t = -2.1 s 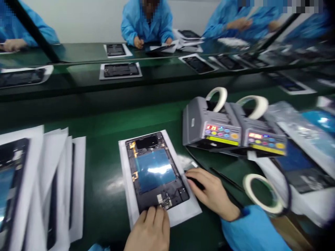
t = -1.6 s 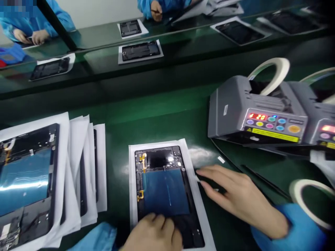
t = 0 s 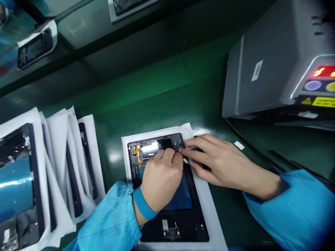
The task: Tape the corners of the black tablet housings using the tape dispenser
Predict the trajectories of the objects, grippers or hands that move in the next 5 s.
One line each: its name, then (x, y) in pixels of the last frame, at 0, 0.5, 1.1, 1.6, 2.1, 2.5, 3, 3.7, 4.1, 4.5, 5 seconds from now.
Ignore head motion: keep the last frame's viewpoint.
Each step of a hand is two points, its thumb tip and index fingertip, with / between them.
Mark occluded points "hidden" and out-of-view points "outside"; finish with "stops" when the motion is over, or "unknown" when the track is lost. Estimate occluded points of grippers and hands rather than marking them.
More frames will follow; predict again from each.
black tablet housing: (166, 188) (166, 188) (166, 188) (166, 188) (166, 188) (166, 188) (166, 188) (166, 188) (155, 201) (155, 198) (157, 196)
small white tape piece: (185, 160) (184, 161) (181, 155) (179, 150) (178, 149) (177, 150) (172, 153) stops
small white tape piece: hidden hidden hidden hidden hidden hidden hidden hidden (177, 176) (124, 164) (126, 162)
left hand: (176, 160)/(177, 161) (173, 155)/(173, 155) (175, 163)/(175, 155) (175, 161)/(174, 162) (175, 162)/(173, 161) (174, 162)/(174, 161) (174, 160)/(177, 149) (174, 163)/(176, 151) (140, 178)/(137, 163) (134, 182)/(129, 164) (137, 183)/(132, 165)
right hand: (191, 160)/(181, 152) (190, 162)/(179, 152) (189, 155)/(182, 147) (183, 150)/(179, 149) (182, 150)/(179, 148) (185, 155)/(178, 152) (270, 174)/(280, 162) unknown

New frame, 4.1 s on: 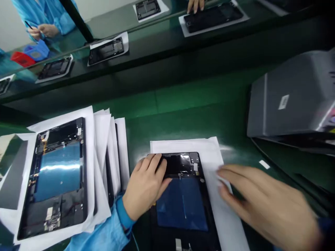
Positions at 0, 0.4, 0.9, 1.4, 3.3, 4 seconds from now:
black tablet housing: (181, 206) (180, 203) (182, 201) (172, 202) (181, 188) (181, 188)
small white tape piece: (220, 178) (157, 163) (156, 161) hidden (161, 152) (161, 152)
left hand: (171, 179)/(168, 164) (162, 182)/(157, 165) (164, 184)/(159, 166) (159, 181)/(157, 165) (165, 174)/(162, 157) (161, 174)/(163, 161)
right hand: (208, 180)/(202, 175) (163, 162)/(159, 161) (160, 162)/(158, 160) (162, 166)/(157, 160) outside unknown

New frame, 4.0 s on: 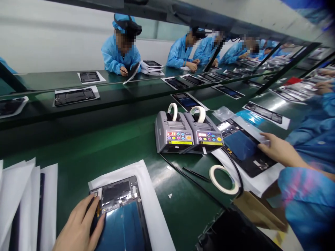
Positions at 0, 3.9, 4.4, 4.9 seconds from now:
black tablet housing: (187, 102) hidden outside outside
white foam sheet: (189, 103) outside outside (132, 240)
right hand: (255, 142)/(259, 136) outside outside/(145, 249) outside

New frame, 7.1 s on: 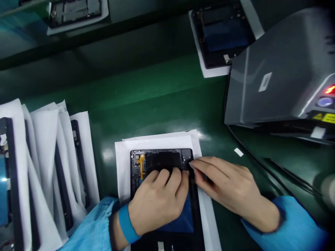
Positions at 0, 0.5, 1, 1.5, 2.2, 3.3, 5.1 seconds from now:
small white tape piece: (192, 165) (193, 176) (194, 177) (194, 187) (187, 165) (187, 166) (184, 168)
small white tape piece: (318, 132) (318, 132) (318, 132) (318, 132) (318, 132) (318, 132) outside
left hand: (182, 186)/(186, 172) (184, 179)/(186, 171) (185, 175)/(187, 173) (181, 186)/(186, 169) (178, 186)/(184, 170) (178, 187)/(184, 170) (142, 196)/(149, 185)
right hand: (198, 166)/(193, 165) (197, 177)/(190, 168) (198, 179)/(187, 167) (199, 188)/(188, 170) (194, 167)/(191, 165) (192, 169)/(188, 166) outside

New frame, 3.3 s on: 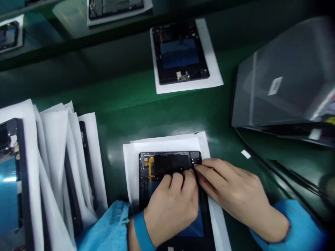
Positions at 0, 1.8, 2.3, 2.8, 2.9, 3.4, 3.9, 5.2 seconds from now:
black tablet housing: (175, 208) (175, 208) (175, 208) (172, 215) (171, 214) (165, 209) (166, 210) (160, 212)
black tablet housing: (180, 52) (180, 52) (180, 52) (180, 52) (180, 52) (180, 52) (180, 52) (97, 81)
white foam sheet: (184, 56) (184, 56) (184, 56) (184, 56) (184, 56) (184, 56) (184, 56) (103, 84)
small white tape piece: (315, 135) outside outside (199, 182) (164, 188) (147, 165) (146, 165) (144, 167)
left hand: (188, 190)/(192, 172) (153, 199)/(158, 188) (147, 194)/(152, 183) (145, 190)/(146, 173) (146, 188)/(145, 168) (147, 191)/(147, 167) (147, 189)/(145, 168) (148, 188)/(144, 163)
right hand: (201, 171)/(196, 168) outside outside unknown

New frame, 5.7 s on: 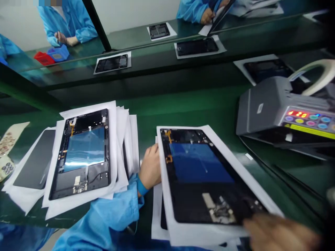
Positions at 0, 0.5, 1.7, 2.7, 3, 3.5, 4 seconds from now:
black tablet housing: (163, 122) (191, 184) stops
white foam sheet: (165, 126) (192, 185) stops
small white tape piece: (289, 137) (289, 137) (210, 155) (208, 156) stops

